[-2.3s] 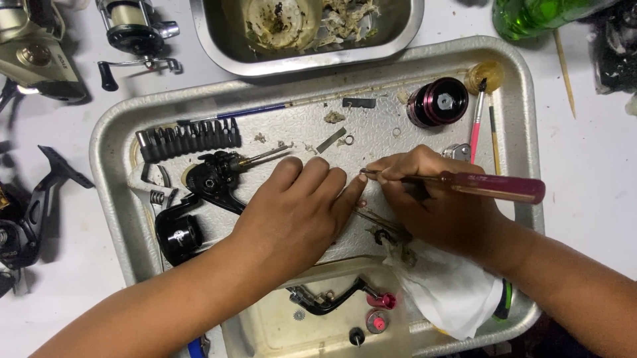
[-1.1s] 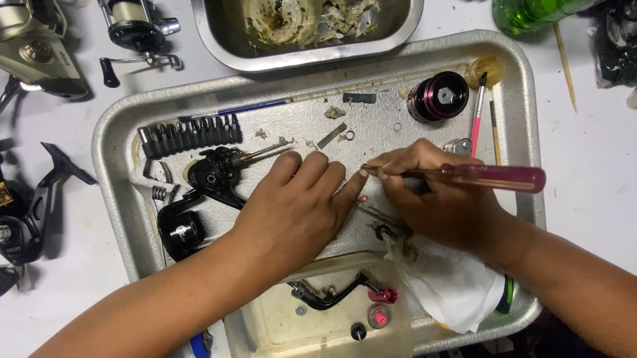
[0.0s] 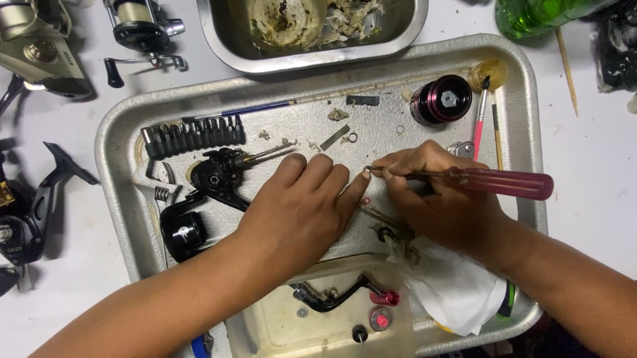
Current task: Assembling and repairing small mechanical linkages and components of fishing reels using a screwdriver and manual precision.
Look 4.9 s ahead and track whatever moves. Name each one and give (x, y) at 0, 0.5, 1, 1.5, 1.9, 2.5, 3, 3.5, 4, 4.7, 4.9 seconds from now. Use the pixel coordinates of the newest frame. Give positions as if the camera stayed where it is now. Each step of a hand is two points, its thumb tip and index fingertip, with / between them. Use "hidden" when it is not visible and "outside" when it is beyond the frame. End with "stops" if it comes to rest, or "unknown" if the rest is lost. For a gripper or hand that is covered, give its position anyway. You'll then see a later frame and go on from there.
red-handled screwdriver: (461, 178) (458, 180) (458, 181) (456, 182) (455, 182) (466, 176) (468, 170) (460, 167) (455, 155) stops
left hand: (346, 198)/(363, 173) (350, 193)/(363, 174) (350, 197)/(363, 172) (351, 195)/(362, 173) (346, 196)/(362, 174) (348, 198)/(363, 176) (354, 208)/(362, 178) (349, 197)/(358, 166) (350, 195)/(341, 180) (349, 193)/(342, 176) (350, 192)/(345, 174)

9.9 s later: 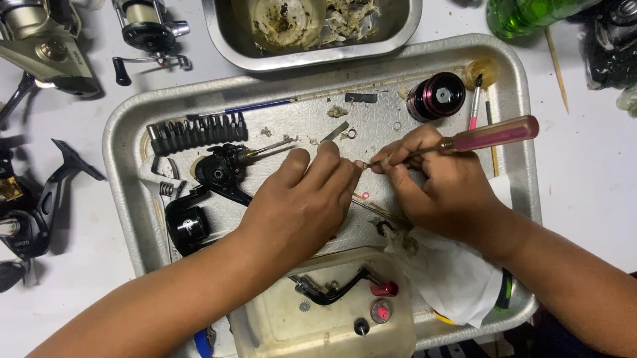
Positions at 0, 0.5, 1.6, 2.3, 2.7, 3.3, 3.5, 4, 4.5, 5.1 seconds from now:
red-handled screwdriver: (453, 144) (451, 147) (447, 150) (450, 147) (453, 146) (451, 145) (452, 146) (449, 161) (448, 151) (450, 153)
right hand: (390, 166)/(401, 160) (390, 167)/(400, 161) (386, 169)/(396, 169) (387, 168)/(400, 168) (390, 168)/(402, 165) (386, 164)/(394, 160) (385, 166)/(397, 157) (385, 170)/(390, 166) (381, 162)/(387, 160) (382, 171)/(393, 167)

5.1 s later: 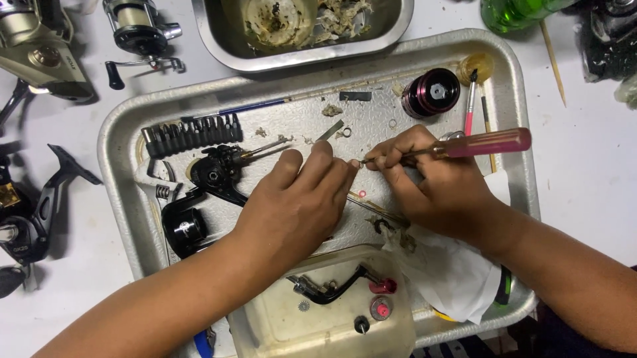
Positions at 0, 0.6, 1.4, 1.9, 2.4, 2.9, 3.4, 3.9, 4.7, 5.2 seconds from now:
red-handled screwdriver: (445, 149) (442, 153) (443, 149) (445, 143) (442, 151) (440, 149) (443, 158) (442, 166) (446, 163) (447, 167)
left hand: (345, 187)/(337, 167) (343, 186)/(341, 166) (343, 187)/(339, 167) (344, 186)/(341, 166) (345, 192)/(339, 166) (345, 190)/(341, 165) (344, 181)/(338, 168) (343, 184)/(334, 170) (342, 182)/(346, 160) (339, 173)/(338, 168)
right hand: (378, 168)/(389, 165) (388, 165)/(386, 167) (381, 165)/(381, 165) (383, 164)/(392, 162) (379, 165)/(378, 161) (378, 164)/(383, 164) (380, 178)/(389, 180) (379, 179)/(389, 183) (383, 176)/(392, 177) (382, 175)/(395, 182)

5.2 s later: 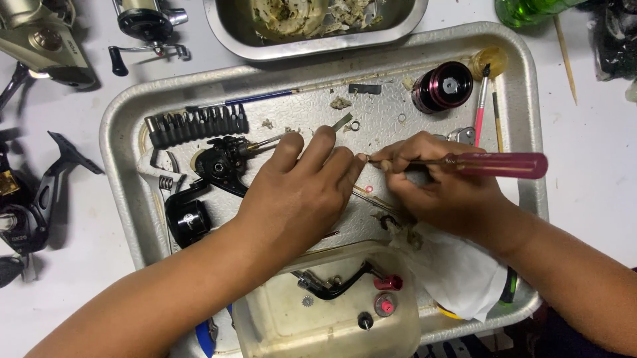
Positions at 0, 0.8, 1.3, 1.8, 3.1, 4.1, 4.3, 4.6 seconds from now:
left hand: (347, 167)/(346, 163) (342, 172)/(342, 165) (343, 169)/(342, 165) (350, 172)/(343, 162) (346, 174)/(341, 164) (353, 188)/(357, 165) (354, 186)/(355, 167) (352, 179)/(350, 172)
right hand: (389, 171)/(403, 178) (391, 175)/(401, 178) (390, 173)/(399, 175) (391, 174)/(397, 179) (387, 169)/(399, 172) (387, 162)/(392, 164) (384, 159)/(396, 178) (389, 168)/(400, 174)

